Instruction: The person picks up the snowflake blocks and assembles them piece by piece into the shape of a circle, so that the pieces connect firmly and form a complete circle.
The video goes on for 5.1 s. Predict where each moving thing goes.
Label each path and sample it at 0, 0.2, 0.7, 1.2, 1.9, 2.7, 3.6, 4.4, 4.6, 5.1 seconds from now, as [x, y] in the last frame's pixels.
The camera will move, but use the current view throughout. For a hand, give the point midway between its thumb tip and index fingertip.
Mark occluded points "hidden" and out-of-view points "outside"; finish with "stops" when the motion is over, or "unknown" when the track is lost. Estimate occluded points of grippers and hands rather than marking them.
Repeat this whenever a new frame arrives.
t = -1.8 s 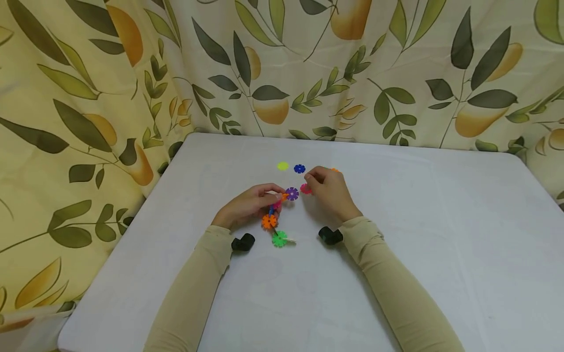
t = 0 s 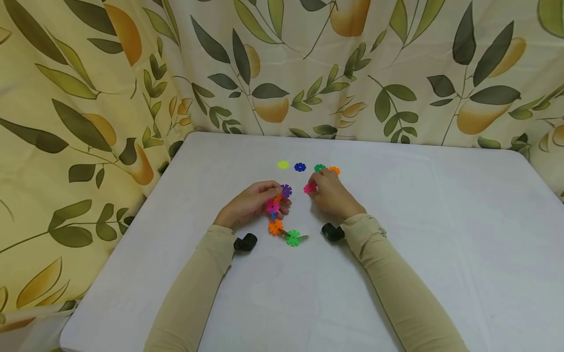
pink snowflake block: [309, 189] [310, 187] [309, 185] [300, 190] [294, 193] [292, 195] [291, 191] [284, 187] stops
right hand: [320, 189] [321, 188] [319, 190] [310, 194] [303, 197] [301, 198] [300, 195] [336, 181] [340, 182] [343, 185]

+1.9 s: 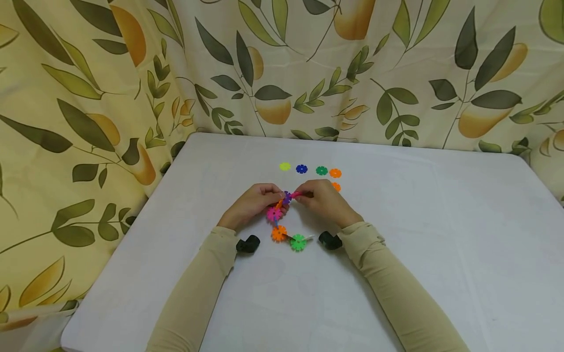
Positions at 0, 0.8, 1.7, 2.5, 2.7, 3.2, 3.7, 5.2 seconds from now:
pink snowflake block: [296, 195] [294, 196] [293, 193] [286, 188] [285, 189] [286, 191] stops
orange snowflake block: [336, 187] [336, 187] [336, 187] [336, 187] [336, 187] [333, 186] [334, 186] [314, 186]
left hand: [295, 198] [293, 199] [292, 196] [291, 186] [293, 188] [295, 191] stops
right hand: [305, 198] [303, 199] [302, 196] [338, 183] [342, 183] [345, 187] [345, 186] [326, 184]

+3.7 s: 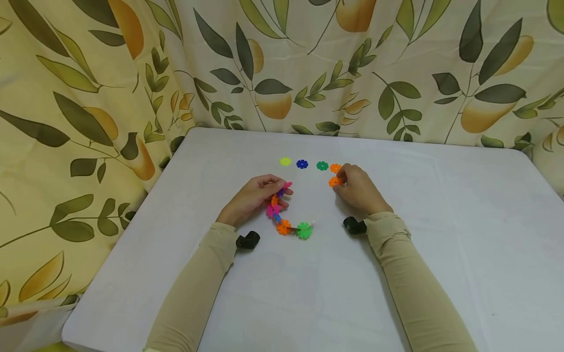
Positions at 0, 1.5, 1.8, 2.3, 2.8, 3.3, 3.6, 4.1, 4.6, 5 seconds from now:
multicolored snowflake block chain: [275, 214] [276, 215] [275, 215] [276, 216] [275, 217] [273, 217] [273, 217] [272, 217] [271, 220] [270, 225]
purple snowflake block: [280, 193] [283, 194] [283, 194] [284, 196] [283, 199] [283, 200] [282, 199] [281, 198] [278, 202] [273, 204]
pink snowflake block: [287, 186] [289, 187] [290, 187] [291, 189] [289, 191] [287, 193] [287, 194] [286, 192] [284, 197] [279, 199]
orange snowflake block: [335, 182] [315, 182] [306, 183] [301, 183] [297, 185] [294, 187] [295, 186] [294, 185] [291, 188] [287, 191]
right hand: [346, 182] [327, 180] [317, 181] [312, 181] [309, 184] [306, 187] [311, 179] [338, 162] [335, 161] [310, 159]

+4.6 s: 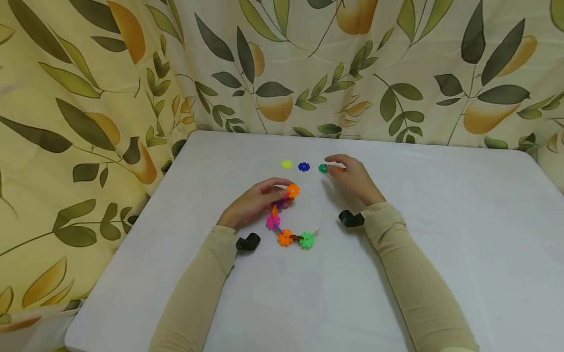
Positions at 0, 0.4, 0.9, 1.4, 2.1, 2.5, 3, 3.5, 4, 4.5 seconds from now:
multicolored snowflake block chain: [273, 223] [272, 228] [271, 234] stops
purple snowflake block: [280, 204] [275, 206] [272, 213] stops
orange snowflake block: [293, 191] [289, 195] [287, 200] stops
yellow snowflake block: [286, 164] [286, 164] [286, 163] [284, 165] [288, 166] [293, 175] [306, 184] [305, 191] [301, 196] [297, 199]
left hand: [299, 190] [294, 193] [294, 198] stops
right hand: [337, 163] [312, 161] [296, 163] [296, 165] [299, 167] [302, 170] [318, 183] [318, 191] [313, 198] [310, 203]

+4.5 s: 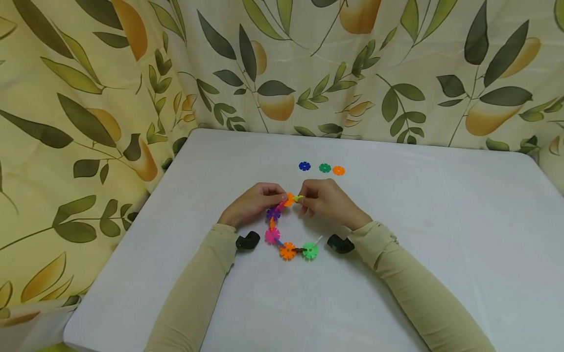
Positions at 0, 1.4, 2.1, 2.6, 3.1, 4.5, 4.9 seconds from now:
dark blue snowflake block: [305, 166] [305, 166] [304, 165] [303, 164] [306, 165] [313, 181] [305, 184]
right hand: [311, 202] [322, 180] [310, 164] [314, 164] [316, 164] [323, 179] [317, 182]

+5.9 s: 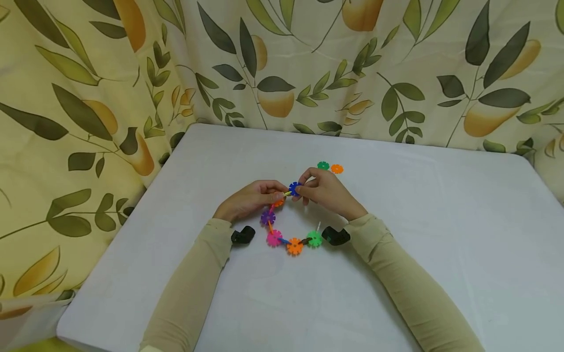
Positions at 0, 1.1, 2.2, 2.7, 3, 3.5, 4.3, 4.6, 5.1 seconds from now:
dark green snowflake block: [323, 166] [323, 166] [323, 166] [323, 166] [323, 166] [323, 172] [321, 174] [311, 180] [298, 192]
right hand: [307, 188] [303, 196] [305, 193] [328, 162] [329, 164] [333, 172] [331, 179] [320, 185] [311, 197]

